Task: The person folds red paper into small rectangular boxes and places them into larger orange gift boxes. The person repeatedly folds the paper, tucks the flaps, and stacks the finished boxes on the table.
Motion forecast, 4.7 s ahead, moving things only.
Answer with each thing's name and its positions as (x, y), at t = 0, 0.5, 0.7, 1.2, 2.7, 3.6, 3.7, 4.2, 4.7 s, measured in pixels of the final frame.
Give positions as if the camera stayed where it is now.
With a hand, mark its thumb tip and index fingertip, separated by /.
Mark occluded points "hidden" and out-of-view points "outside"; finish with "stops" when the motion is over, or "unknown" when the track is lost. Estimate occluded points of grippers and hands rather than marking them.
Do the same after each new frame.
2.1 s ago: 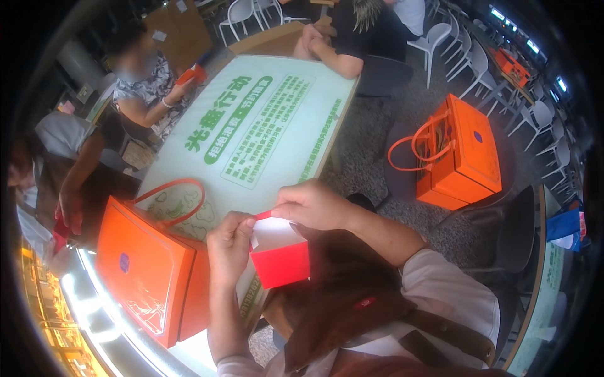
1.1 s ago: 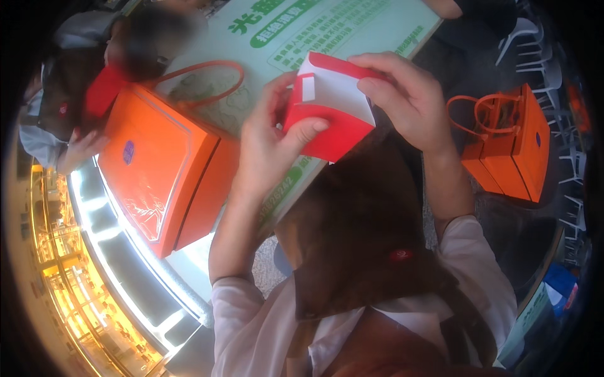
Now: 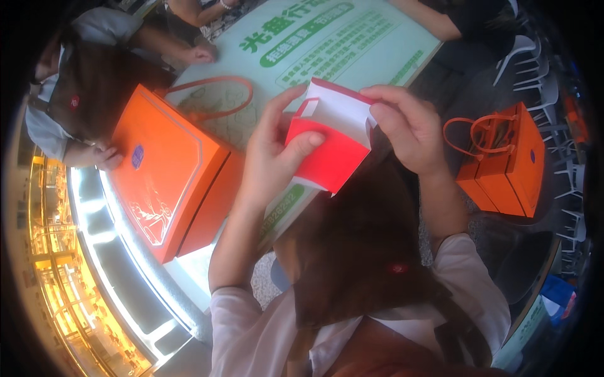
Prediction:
small red paper box: (331, 136) (331, 136) (329, 137) (330, 150) (317, 163) (316, 132) (321, 128) (334, 140) (339, 144)
left hand: (323, 135)/(299, 89) (324, 131)/(299, 87) (326, 134)/(299, 84) (312, 119)/(312, 97) (290, 107)/(310, 107) (286, 112)/(288, 102) (290, 111)/(289, 99) (287, 120)/(308, 101) (302, 123)/(314, 113)
right hand: (375, 111)/(368, 96) (361, 123)/(353, 106) (358, 126)/(352, 112) (363, 134)/(353, 124) (344, 143)/(336, 132) (343, 123)/(345, 93) (347, 122)/(349, 93) (355, 119)/(347, 99) (352, 115)/(347, 99)

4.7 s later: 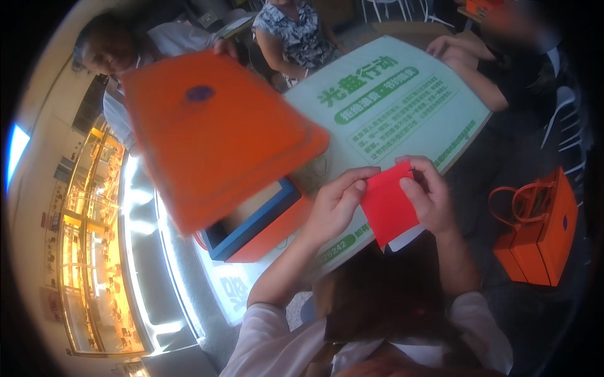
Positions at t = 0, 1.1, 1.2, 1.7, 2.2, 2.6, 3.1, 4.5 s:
left hand: (364, 182)/(375, 174) (392, 193)/(388, 167) (389, 192)/(384, 168) (366, 187)/(377, 175) (364, 187)/(376, 178) (366, 191)/(377, 181) (360, 179)/(361, 164) (367, 181)/(371, 172)
right hand: (406, 181)/(404, 166) (425, 170)/(418, 163) (426, 168)/(419, 162) (414, 178)/(410, 168) (412, 182)/(405, 172) (413, 184)/(408, 175) (400, 172)/(400, 167) (398, 170)/(393, 167)

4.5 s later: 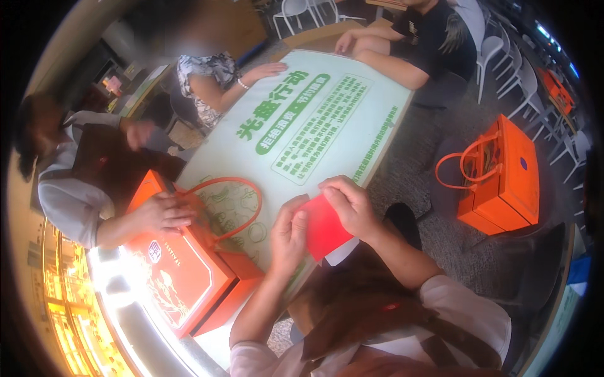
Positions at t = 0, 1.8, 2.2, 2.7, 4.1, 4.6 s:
left hand: (302, 210)/(306, 199) (292, 221)/(301, 203) (293, 214)/(295, 197) (277, 209)/(288, 199) (291, 210)/(302, 202) (296, 213)/(302, 200)
right hand: (329, 191)/(324, 190) (326, 195)/(319, 197) (336, 195)/(323, 183) (328, 207)/(324, 180) (334, 203)/(326, 187) (336, 199)/(329, 185)

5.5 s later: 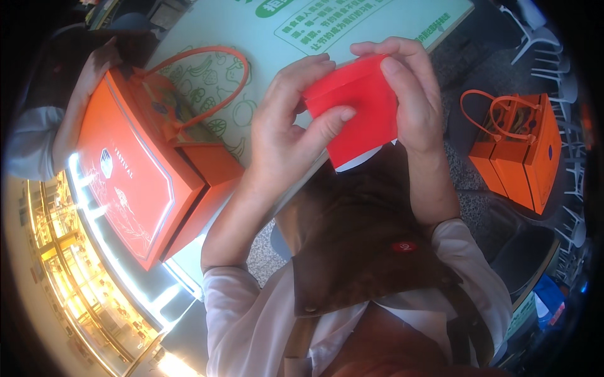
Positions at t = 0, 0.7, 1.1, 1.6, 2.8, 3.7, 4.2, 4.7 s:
small red paper box: (357, 108) (349, 117) (339, 121) (340, 120) (360, 78) (334, 91) (334, 105) (327, 107)
left hand: (347, 113)/(325, 67) (323, 94)/(322, 76) (308, 90)/(314, 79) (309, 90)/(315, 78) (344, 86)/(311, 44) (341, 127)/(320, 59) (327, 141)/(325, 63) (321, 142)/(312, 66)
right hand: (392, 63)/(376, 53) (366, 76)/(362, 65) (357, 81)/(350, 70) (359, 77)/(345, 72) (389, 37)/(375, 36) (357, 86)/(345, 71) (358, 93)/(348, 83) (352, 98)/(340, 79)

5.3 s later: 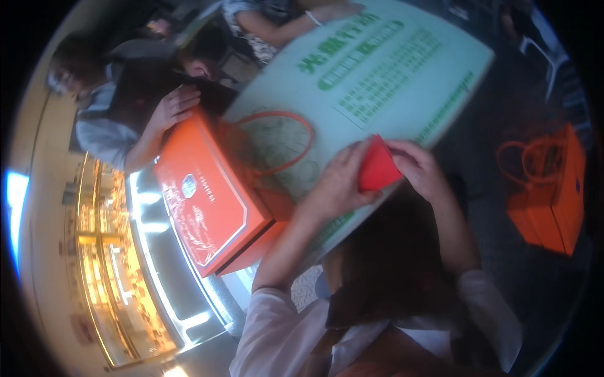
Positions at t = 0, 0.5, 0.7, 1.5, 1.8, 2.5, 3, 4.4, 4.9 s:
small red paper box: (377, 165) (382, 162) (380, 163) (388, 121) (366, 135) (343, 148) (370, 115) (349, 26) (349, 26)
left hand: (374, 192)/(369, 135) (381, 189)/(374, 134) (384, 188)/(372, 135) (353, 152)/(339, 144) (335, 146)/(349, 127) (297, 138)/(340, 120) (348, 135)/(349, 126) (381, 172)/(382, 164) (386, 174)/(388, 165)
right hand: (396, 159)/(387, 144) (401, 152)/(390, 139) (398, 155)/(390, 140) (420, 121)/(421, 99) (400, 148)/(405, 118) (386, 162)/(384, 141) (400, 105)/(394, 102) (376, 116)/(373, 112) (380, 116)/(377, 113)

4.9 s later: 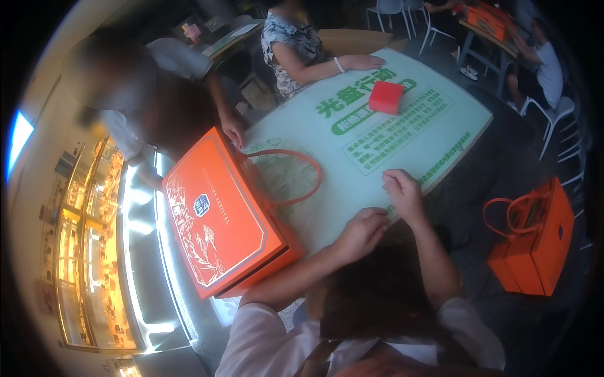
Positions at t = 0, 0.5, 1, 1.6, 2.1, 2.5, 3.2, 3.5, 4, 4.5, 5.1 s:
large orange gift box with handles: (226, 217) (226, 217) (226, 217) (226, 217) (226, 217) (226, 217) (221, 222) (219, 221) (212, 230) (223, 232) (251, 222)
left hand: (383, 229)/(386, 222) (383, 230)/(386, 224) (359, 229)/(363, 222) (378, 229)/(382, 223) (379, 239)/(382, 228) (334, 275)/(336, 257) (188, 252)/(178, 241) (199, 268)/(197, 255) (183, 271)/(186, 253) (177, 232)/(172, 218) (177, 213)/(179, 203)
right hand: (387, 178)/(385, 175) (386, 179)/(384, 176) (362, 172)/(361, 169) (394, 202)/(392, 196) (394, 203)/(392, 199) (361, 208)/(359, 204) (272, 188)/(273, 168) (256, 184)/(253, 190) (273, 183)/(269, 189) (276, 236)/(280, 235) (296, 278)/(298, 271)

